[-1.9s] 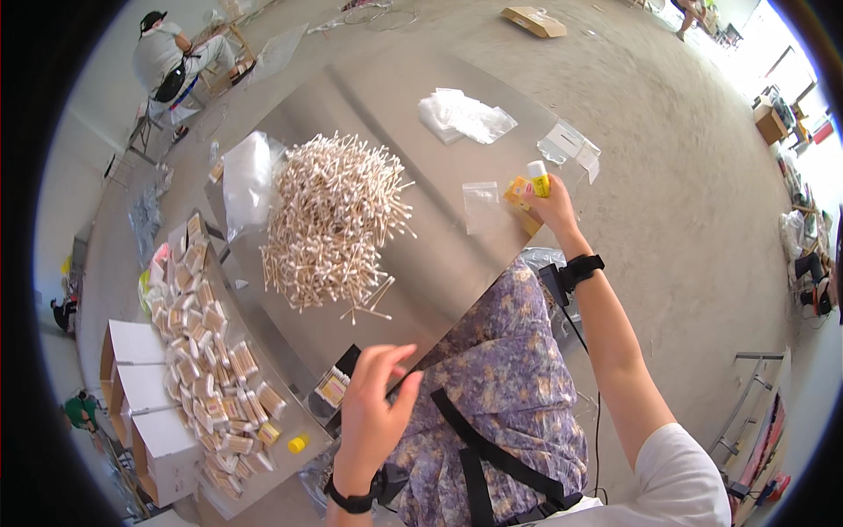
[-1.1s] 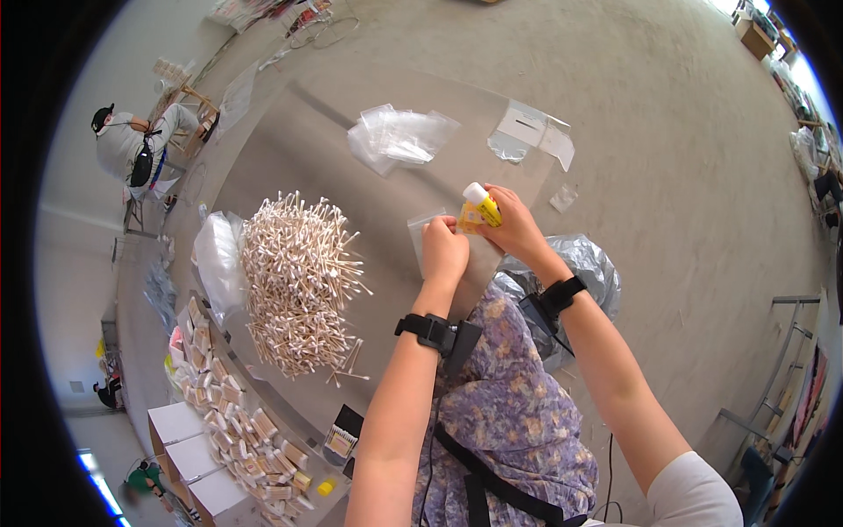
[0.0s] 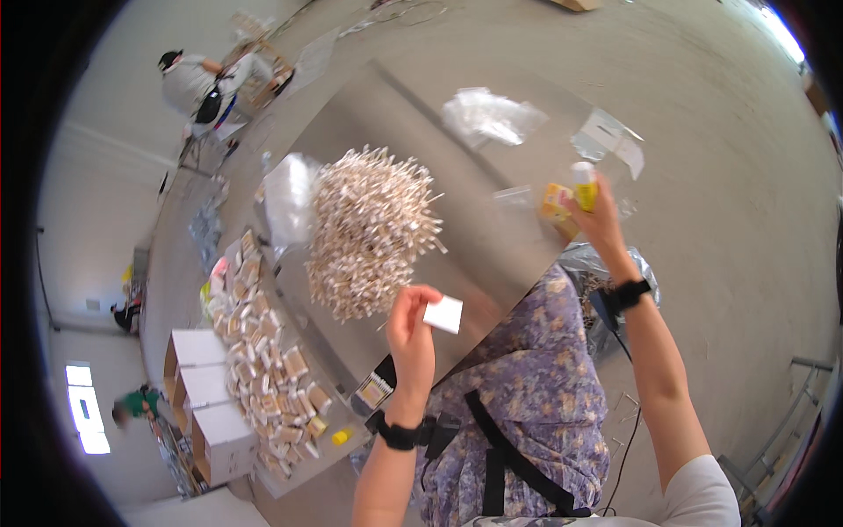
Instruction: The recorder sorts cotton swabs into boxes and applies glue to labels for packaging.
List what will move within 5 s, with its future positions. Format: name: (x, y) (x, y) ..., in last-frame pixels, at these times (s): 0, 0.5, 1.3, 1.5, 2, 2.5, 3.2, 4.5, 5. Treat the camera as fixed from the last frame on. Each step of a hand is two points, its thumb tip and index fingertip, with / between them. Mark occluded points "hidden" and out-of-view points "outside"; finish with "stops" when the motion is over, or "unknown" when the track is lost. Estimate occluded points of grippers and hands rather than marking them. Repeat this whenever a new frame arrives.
yellow glue stick: (585, 187) (449, 450) (401, 494) (399, 495) (405, 493) (385, 503) (457, 429) (400, 445) (397, 457)
small yellow paper label with white back: (444, 314) (382, 463) (376, 477) (375, 477) (364, 481) (364, 483) (390, 428) (374, 426) (374, 433)
left hand: (427, 300)/(434, 299) (395, 457)/(386, 446) (399, 476)/(385, 456) (396, 476)/(386, 457) (380, 481)/(372, 461) (390, 487)/(361, 464) (399, 420)/(400, 409) (383, 430)/(388, 411) (387, 436)/(379, 416)
right hand: (561, 202)/(575, 179) (451, 465)/(446, 441) (404, 500)/(389, 484) (403, 500)/(386, 485) (405, 498)/(399, 486) (386, 507)/(371, 489) (453, 438)/(459, 417) (401, 454)/(388, 436) (400, 466)/(383, 451)

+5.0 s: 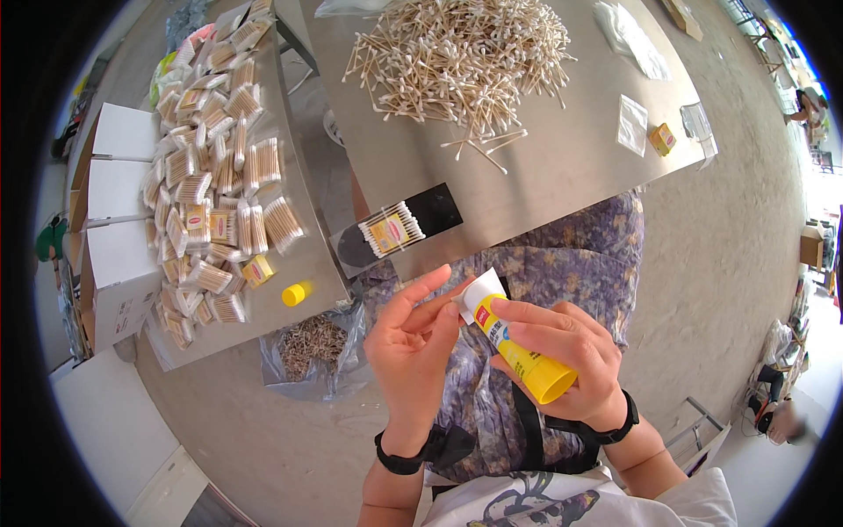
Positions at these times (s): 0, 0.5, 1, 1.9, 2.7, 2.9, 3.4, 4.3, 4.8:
yellow glue stick: (519, 345) (532, 328) (594, 279) (562, 323) (541, 354) (540, 335) (538, 351) (589, 328) (557, 350)
small yellow paper label with white back: (479, 294) (475, 295) (464, 302) (468, 328) (459, 308) (461, 309) (470, 298) (454, 282) (473, 282)
left hand: (453, 306)/(442, 270) (450, 307)/(441, 276) (434, 309)/(423, 273) (452, 326)/(426, 286) (433, 309)/(404, 275) (438, 309)/(409, 275) (445, 303)/(399, 267) (438, 302)/(388, 257) (467, 305)/(459, 289)
right hand: (492, 362)/(519, 331) (504, 349)/(539, 302) (569, 303)/(599, 258) (536, 348)/(570, 292) (511, 373)/(555, 330) (511, 354)/(549, 312) (511, 368)/(553, 329) (556, 347)/(604, 309) (521, 372)/(571, 337)

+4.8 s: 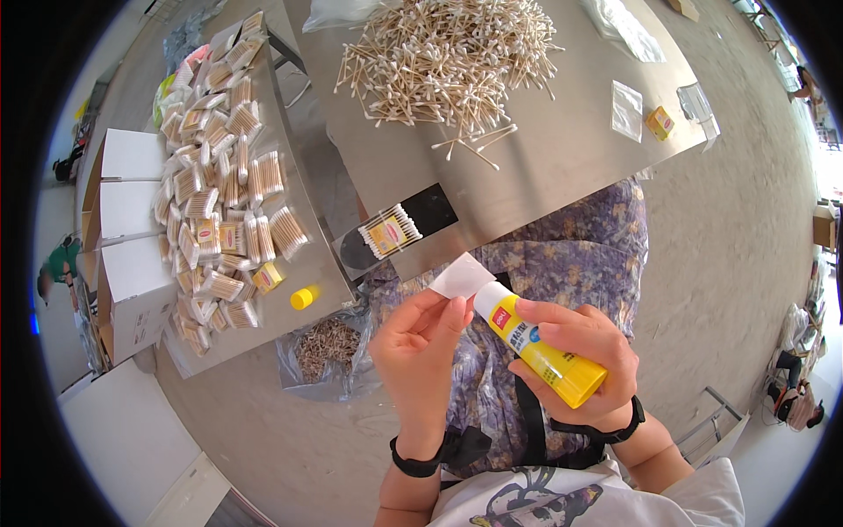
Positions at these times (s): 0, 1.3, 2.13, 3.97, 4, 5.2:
yellow glue stick: (540, 344) (561, 290) (534, 334) (609, 259) (612, 259) (591, 309)
small yellow paper label with white back: (462, 279) (463, 292) (477, 272) (478, 239) (478, 239) (395, 280)
left hand: (457, 302)/(450, 286) (449, 317)/(443, 291) (463, 325)/(454, 284) (485, 263)/(485, 253) (484, 262)/(484, 253) (385, 287)/(388, 290)
right hand: (508, 367)/(550, 330) (540, 309)/(568, 266) (507, 351)/(533, 306) (593, 266)/(616, 243) (595, 267)/(618, 243) (576, 314)/(598, 292)

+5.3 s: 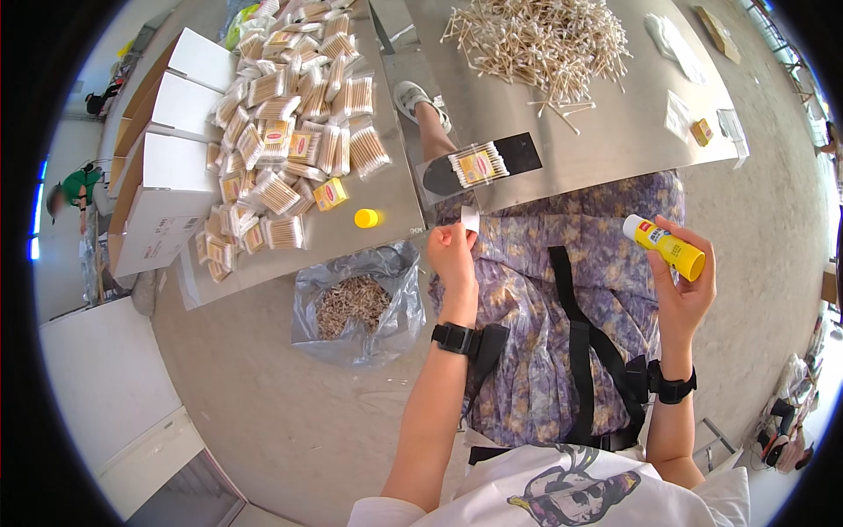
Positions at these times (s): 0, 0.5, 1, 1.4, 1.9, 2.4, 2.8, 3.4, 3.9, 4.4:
yellow glue stick: (664, 246) (664, 250) (665, 252) (666, 251) (668, 252) (667, 251) (647, 227) (620, 166) (624, 132) (624, 131)
left hand: (457, 224)/(458, 229) (467, 219)/(468, 222) (467, 218)/(468, 221) (469, 220)/(468, 226) (470, 219)/(469, 222) (488, 222)/(468, 211) (488, 218)/(465, 207) (484, 223)/(464, 217) (482, 224)/(465, 215) (482, 227)/(463, 209)
right hand: (651, 251)/(671, 229) (650, 255)/(670, 234) (651, 256)/(671, 235) (653, 256)/(673, 235) (655, 256)/(675, 236) (653, 256)/(673, 235) (641, 230)/(654, 211) (619, 167)/(614, 155) (619, 146)/(636, 130) (508, 226)/(503, 226)

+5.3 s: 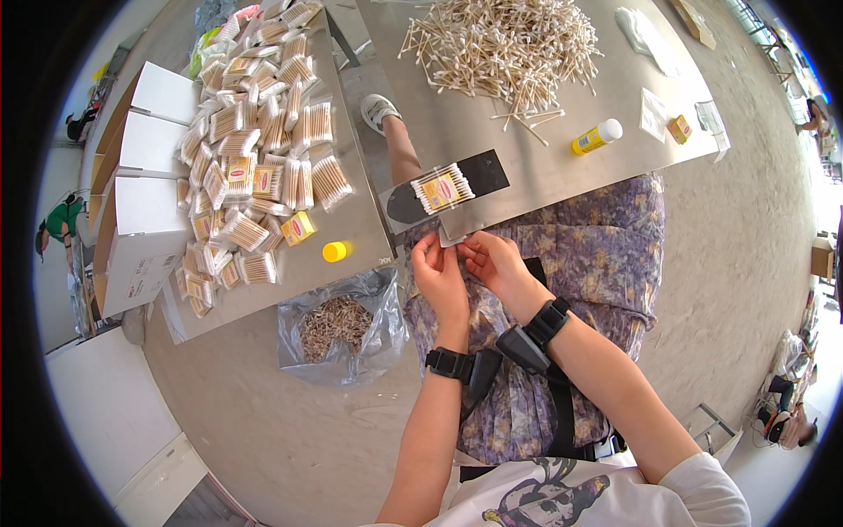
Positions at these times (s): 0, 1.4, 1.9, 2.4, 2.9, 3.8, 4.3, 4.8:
left hand: (450, 242)/(433, 234) (449, 243)/(445, 237) (453, 243)/(444, 231) (455, 240)/(444, 230) (459, 239)/(445, 229) (465, 236)/(442, 222) (467, 246)/(442, 227) (469, 252)/(445, 224)

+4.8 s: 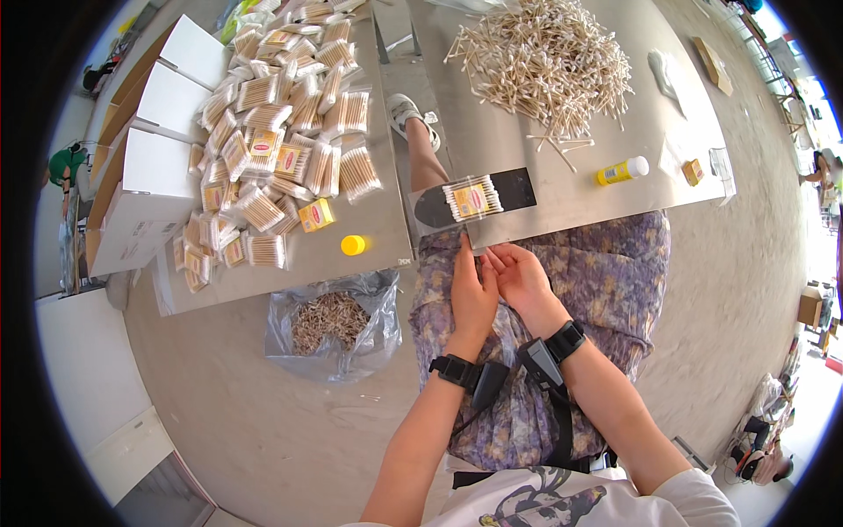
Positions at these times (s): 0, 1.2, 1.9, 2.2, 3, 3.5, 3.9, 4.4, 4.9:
left hand: (485, 264)/(464, 233) (474, 250)/(463, 250) (475, 254)/(466, 244) (467, 255)/(456, 237) (460, 253)/(455, 244) (458, 252)/(454, 245) (450, 245)/(450, 250) (461, 255)/(463, 253) (469, 251)/(470, 245)
right hand: (499, 246)/(496, 241) (484, 257)/(476, 253) (486, 254)/(477, 250) (478, 255)/(475, 244) (474, 251)/(480, 242) (476, 250)/(480, 241) (476, 250)/(482, 242) (483, 250)/(487, 242) (489, 250)/(493, 242)

